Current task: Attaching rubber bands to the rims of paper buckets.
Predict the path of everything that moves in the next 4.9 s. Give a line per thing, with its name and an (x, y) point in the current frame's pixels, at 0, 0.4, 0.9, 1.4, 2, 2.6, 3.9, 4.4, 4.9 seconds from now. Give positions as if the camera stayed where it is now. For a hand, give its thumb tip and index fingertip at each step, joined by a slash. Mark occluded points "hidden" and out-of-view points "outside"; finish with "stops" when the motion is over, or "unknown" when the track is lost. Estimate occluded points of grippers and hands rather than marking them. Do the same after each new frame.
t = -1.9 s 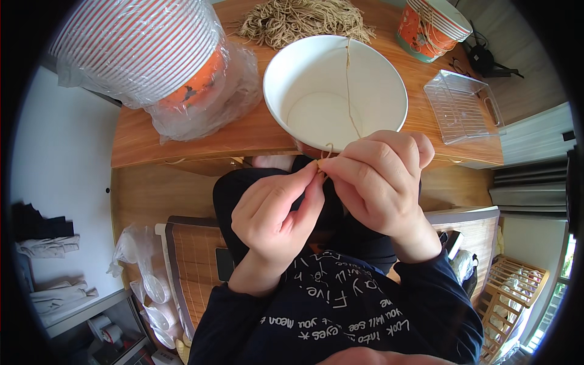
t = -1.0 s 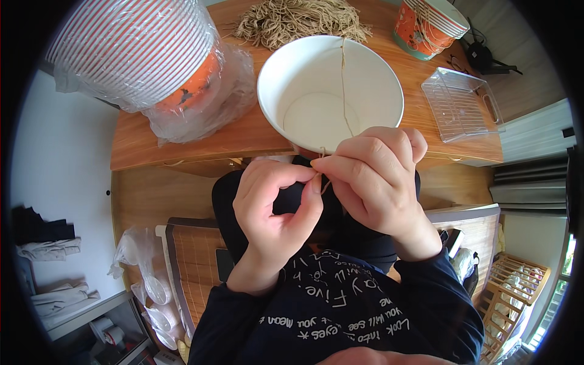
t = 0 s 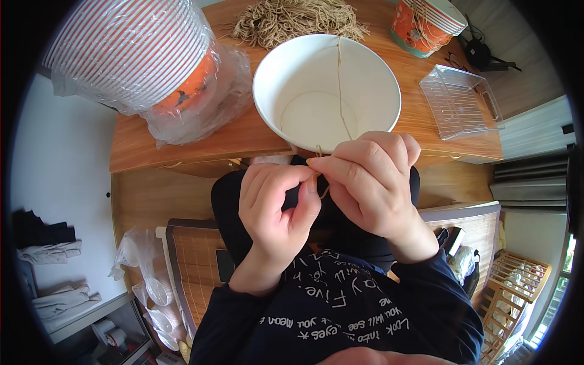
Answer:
tan string: (342, 114) (341, 114) (342, 114) (343, 114) (345, 116) (346, 119) (357, 116) (352, 116) (355, 123)
left hand: (311, 176)/(307, 174) (313, 178)/(308, 174) (312, 177)/(310, 176) (319, 175)/(314, 175) (326, 179)/(318, 176) (327, 178)/(321, 173) (328, 153)/(337, 143) (337, 167)/(346, 162) (333, 160)/(335, 159)
right hand: (334, 179)/(319, 160) (331, 178)/(324, 157) (332, 181)/(325, 164) (334, 176)/(330, 163) (334, 184)/(332, 167) (340, 177)/(342, 165) (339, 190)/(355, 170) (333, 190)/(344, 181) (343, 202)/(350, 197)

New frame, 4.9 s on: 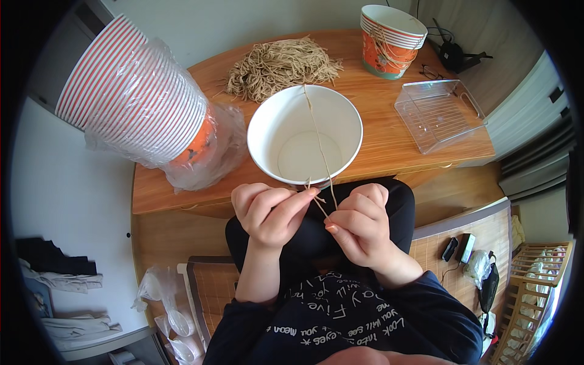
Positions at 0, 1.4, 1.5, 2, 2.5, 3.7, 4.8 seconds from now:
orange paper bucket with white interior: (305, 135) (305, 135) (305, 135) (285, 143) (284, 145) (282, 144) (318, 131)
tan string: (325, 161) (334, 96) (340, 94) (333, 120) (326, 164) (324, 161) (363, 86)
left hand: (313, 193)/(311, 192) (300, 208)/(301, 209) (296, 205)/(293, 203) (291, 202)/(250, 184) (301, 199)/(258, 166) (298, 195)/(261, 174) (329, 188)/(267, 147)
right hand: (324, 226)/(328, 221) (353, 111)/(346, 98) (341, 116)/(342, 99) (339, 115)/(330, 121) (419, 40)/(422, 48) (420, 39)/(414, 26) (379, 173)/(378, 144)

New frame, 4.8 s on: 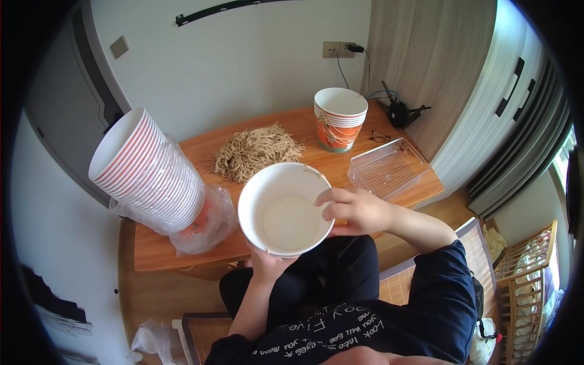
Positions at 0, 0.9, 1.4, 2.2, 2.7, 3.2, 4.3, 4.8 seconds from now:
orange paper bucket with white interior: (286, 210) (349, 77) (341, 96) (342, 104) stops
orange paper bucket with white interior: (118, 143) (118, 143) (118, 143) (118, 143) (122, 132) (125, 135) (303, 243) (282, 229)
left hand: (299, 248)/(251, 221) (249, 271)/(226, 259) (252, 271)/(231, 257) (198, 266)/(184, 259) (117, 164)/(121, 146) (118, 163)/(121, 159) (270, 278)/(277, 281) (261, 267)/(247, 231)
right hand: (330, 232)/(326, 213) (363, 91)/(370, 83) (350, 106)/(358, 106) (358, 99)/(355, 103) (275, 146)/(278, 145) (267, 146)/(270, 144) (322, 262)/(330, 212) (306, 262)/(324, 221)

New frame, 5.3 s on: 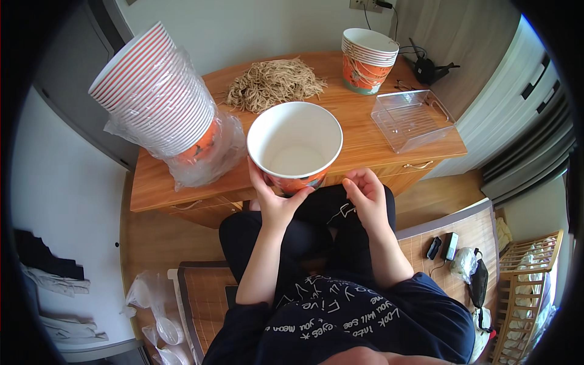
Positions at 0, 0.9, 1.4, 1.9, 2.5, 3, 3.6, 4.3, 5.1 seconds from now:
tan string: (345, 210) (324, 242) (316, 231) (307, 220) hidden hidden (294, 184) (295, 185) (298, 177)
left hand: (314, 190)/(251, 155) (330, 231)/(323, 226) (313, 228)/(314, 230) (296, 219)/(308, 228) (309, 225)/(318, 234) (314, 221)/(318, 226) (290, 187)/(295, 198) (291, 188)/(295, 197) (291, 185)/(297, 192)
right hand: (345, 179)/(346, 176) (333, 221)/(333, 219) (312, 236)/(308, 223) (318, 234)/(315, 204) (318, 231)/(320, 224) (318, 221)/(319, 210) (321, 200)/(331, 184) (326, 196)/(335, 186) (317, 165)/(317, 156)

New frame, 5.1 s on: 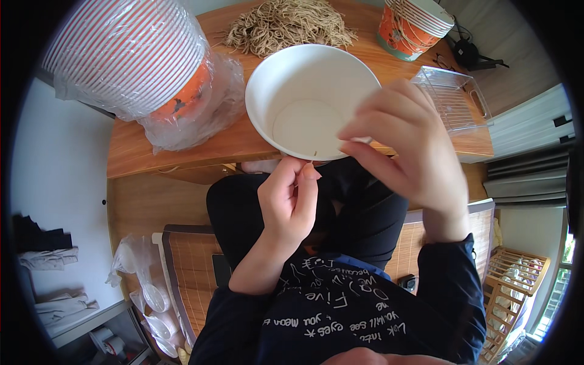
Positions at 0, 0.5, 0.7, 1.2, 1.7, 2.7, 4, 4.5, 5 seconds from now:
tan string: (315, 155) (310, 152) (309, 150) (315, 189) (305, 183) (310, 182) (305, 169) (297, 162) (298, 158)
left hand: (305, 165)/(311, 175) (308, 166)/(309, 169) (305, 165)/(308, 166) (296, 177)/(316, 172) (298, 171)/(309, 162) (304, 180)/(308, 163) (306, 177)/(305, 170) (290, 169)/(289, 163) (295, 169)/(292, 166)
right hand: (351, 149)/(354, 137) (325, 147)/(312, 150) (321, 148)/(315, 150) (338, 174)/(335, 163) (302, 194)/(320, 178) (309, 199)/(323, 187) (311, 182)/(318, 177) (314, 182)/(305, 166) (310, 173)/(298, 159)

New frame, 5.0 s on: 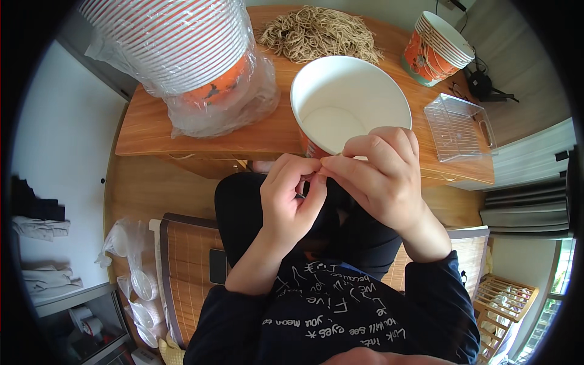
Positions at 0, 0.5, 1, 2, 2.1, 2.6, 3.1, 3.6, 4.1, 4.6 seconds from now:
tan string: (328, 161) (329, 157) (332, 158) (331, 159) (331, 158) (331, 167) (336, 167) (337, 165) (337, 169) (339, 161)
left hand: (321, 171)/(320, 167) (325, 169)/(324, 164) (326, 170)/(326, 166) (326, 168)/(324, 164) (326, 169)/(323, 165) (325, 172)/(324, 169) (322, 174)/(326, 168) (331, 172)/(329, 163) (331, 177)/(328, 171) (332, 174)/(331, 171)
right hand: (337, 176)/(332, 161) (337, 179)/(337, 161) (337, 173)/(339, 158) (337, 173)/(339, 160) (336, 174)/(337, 160) (341, 174)/(337, 163) (347, 179)/(343, 167) (347, 179)/(346, 164) stops

